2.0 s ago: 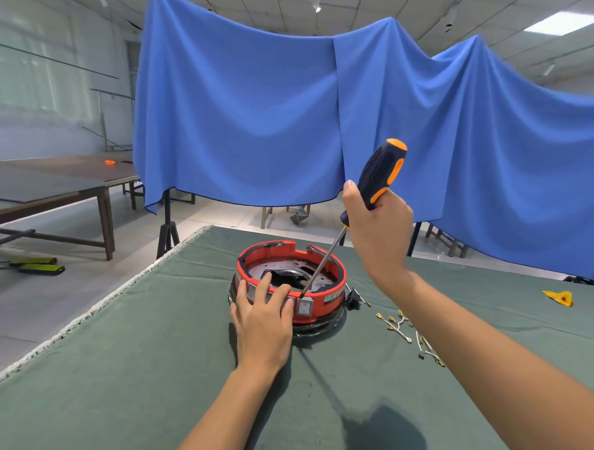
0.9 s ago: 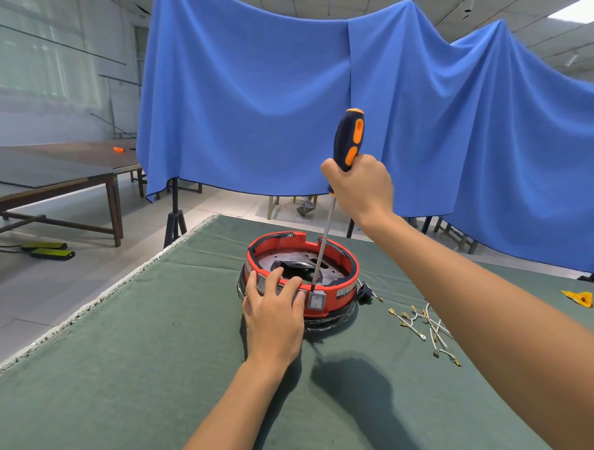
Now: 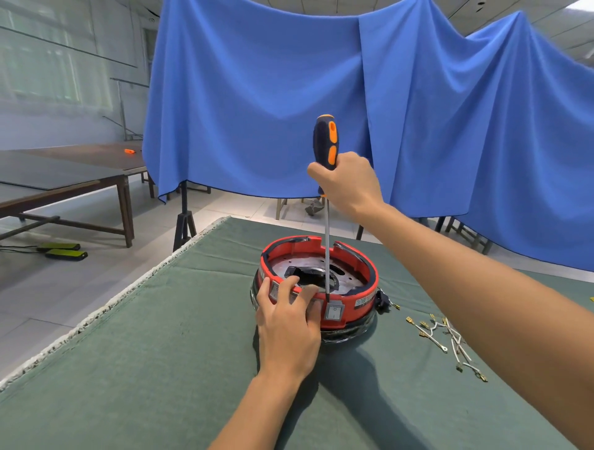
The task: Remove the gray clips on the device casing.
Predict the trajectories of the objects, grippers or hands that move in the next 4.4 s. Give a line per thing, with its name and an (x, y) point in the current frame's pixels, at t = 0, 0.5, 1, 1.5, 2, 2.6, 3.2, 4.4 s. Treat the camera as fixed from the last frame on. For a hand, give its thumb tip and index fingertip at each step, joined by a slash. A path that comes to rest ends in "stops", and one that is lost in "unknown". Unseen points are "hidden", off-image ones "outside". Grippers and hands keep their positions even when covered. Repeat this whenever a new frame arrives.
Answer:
black and orange screwdriver: (326, 165) (343, 183) (309, 194) (361, 185) (454, 230) (396, 304) (436, 285) (457, 279)
round red and black device casing: (316, 285) (318, 285) (316, 285) (318, 286) (319, 285) (322, 284) (323, 286) (328, 289)
gray square clip: (334, 312) (334, 312) (334, 312) (334, 312) (337, 310) (336, 312) hidden (434, 337)
left hand: (315, 297)/(316, 287) (316, 297)/(319, 286) (313, 300)/(315, 292) (317, 311)/(316, 285) (344, 318)/(318, 301) (344, 311)/(325, 307) (339, 325)/(337, 289) (332, 318)/(336, 296)
right hand: (314, 169)/(332, 182) (326, 182)/(350, 208) (297, 197)/(316, 211) (342, 181)/(354, 208) (434, 207)/(424, 232) (373, 298)/(381, 279) (396, 286)/(414, 276) (424, 263)/(424, 266)

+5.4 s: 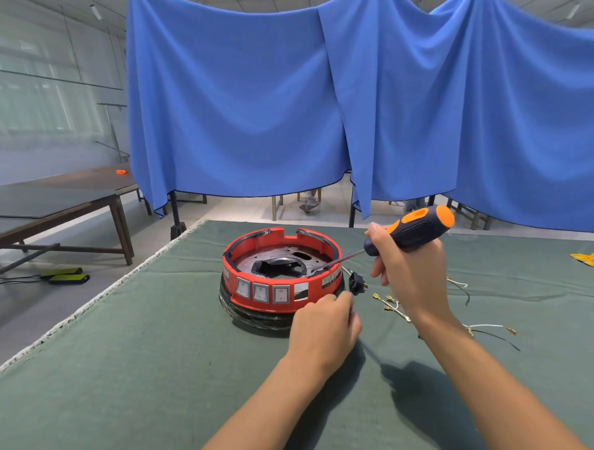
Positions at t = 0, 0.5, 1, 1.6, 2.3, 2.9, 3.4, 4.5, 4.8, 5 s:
black and orange screwdriver: (397, 236) (405, 238) (391, 236) (371, 195) (343, 183) (309, 136) (341, 137) (314, 148) (291, 135) (278, 138)
left hand: (357, 305)/(348, 300) (332, 299)/(339, 296) (283, 307)/(276, 279) (291, 307)/(277, 271) (296, 308)/(282, 268) (295, 307)/(281, 270) (295, 307)/(273, 271) stops
right hand: (371, 225)/(376, 254) (381, 226)/(382, 248) (369, 235)/(370, 248) (341, 204)/(354, 218) (318, 197)/(347, 205) (292, 147)/(303, 158) (312, 148)/(330, 158) (292, 161)/(312, 171) (276, 145)/(286, 157) (266, 148)/(274, 155)

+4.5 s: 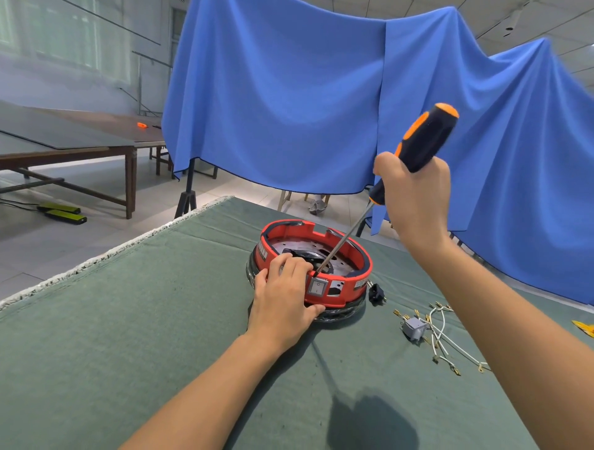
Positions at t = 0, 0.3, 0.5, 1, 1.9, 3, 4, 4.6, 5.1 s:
black and orange screwdriver: (408, 159) (377, 140) (357, 138) (384, 146) (458, 293) (416, 280) (416, 292) (425, 291) (430, 314)
right hand: (381, 165)/(400, 180) (357, 145)/(365, 159) (342, 145)/(348, 153) (362, 154)/(374, 165) (467, 276)/(468, 293) (416, 268)/(418, 277) (423, 281)/(418, 289) (435, 278)/(429, 290) (445, 301)/(434, 314)

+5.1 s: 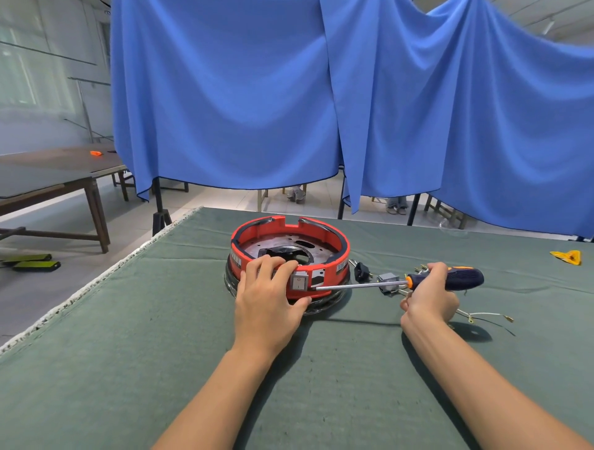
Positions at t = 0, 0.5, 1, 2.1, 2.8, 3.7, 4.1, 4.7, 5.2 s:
black and orange screwdriver: (415, 281) (416, 285) (383, 274) (394, 280) (412, 273) (380, 258) (385, 263) (418, 259) (379, 273)
gray square clip: (299, 281) (299, 281) (299, 281) (306, 279) (306, 275) (343, 280) (361, 285) (415, 314) (415, 314)
left hand: (307, 300)/(293, 263) (307, 300)/(295, 263) (308, 302)/(296, 264) (307, 296)/(301, 264) (303, 293)/(297, 261) (339, 285)/(330, 263) (352, 297)/(353, 275) (296, 285)/(288, 251) (284, 283)/(288, 263)
right hand: (426, 265)/(418, 280) (429, 270)/(420, 281) (393, 258)/(385, 267) (401, 265)/(397, 279) (418, 251)/(416, 265) (379, 235)/(357, 248) (350, 254)/(356, 267) (394, 266)/(394, 257) (369, 261)/(363, 277)

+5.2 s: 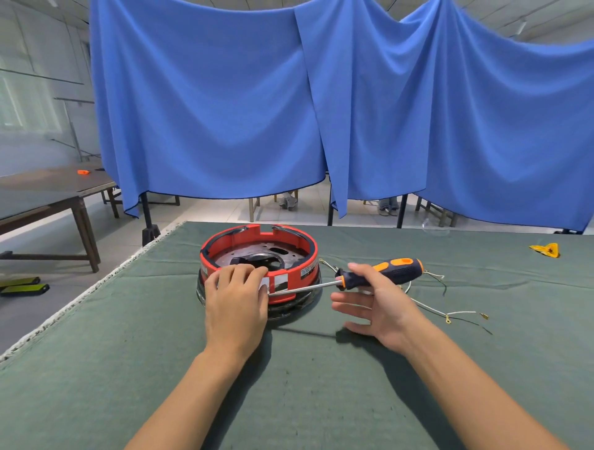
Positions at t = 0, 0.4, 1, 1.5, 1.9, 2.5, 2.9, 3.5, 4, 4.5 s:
black and orange screwdriver: (353, 279) (375, 272) (369, 239) (327, 191) (329, 187) (293, 162) (295, 139) (335, 159) (326, 164) (285, 146)
left hand: (260, 294)/(263, 274) (253, 299)/(266, 277) (268, 305)/(261, 273) (277, 299)/(265, 273) stops
right hand: (342, 267)/(337, 284) (367, 261)/(355, 270) (338, 229)/(351, 257) (300, 199)/(318, 216) (301, 196)/(319, 214) (275, 179)/(301, 184) (280, 159)/(291, 163) (315, 168)/(322, 174) (300, 170)/(310, 190) (270, 159)/(284, 178)

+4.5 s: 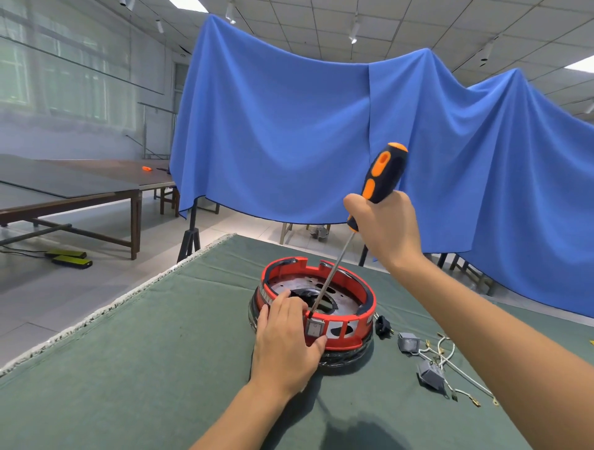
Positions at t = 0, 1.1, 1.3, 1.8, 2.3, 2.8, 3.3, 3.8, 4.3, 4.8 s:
black and orange screwdriver: (371, 195) (324, 204) (305, 200) (296, 194) (431, 211) (450, 230) (441, 228) (454, 260) (433, 305) (413, 307)
left hand: (327, 333)/(309, 309) (335, 336)/(313, 310) (333, 332)/(313, 310) (336, 332)/(312, 312) (329, 330)/(314, 311) (330, 346)/(321, 308) stops
right hand: (355, 204)/(362, 222) (314, 209)/(336, 223) (296, 205)/(314, 215) (290, 203)/(303, 208) (408, 215)/(430, 232) (419, 231)/(426, 250) (414, 228)/(421, 246) (436, 255)/(434, 262) (430, 295)/(430, 302) (408, 296)/(411, 304)

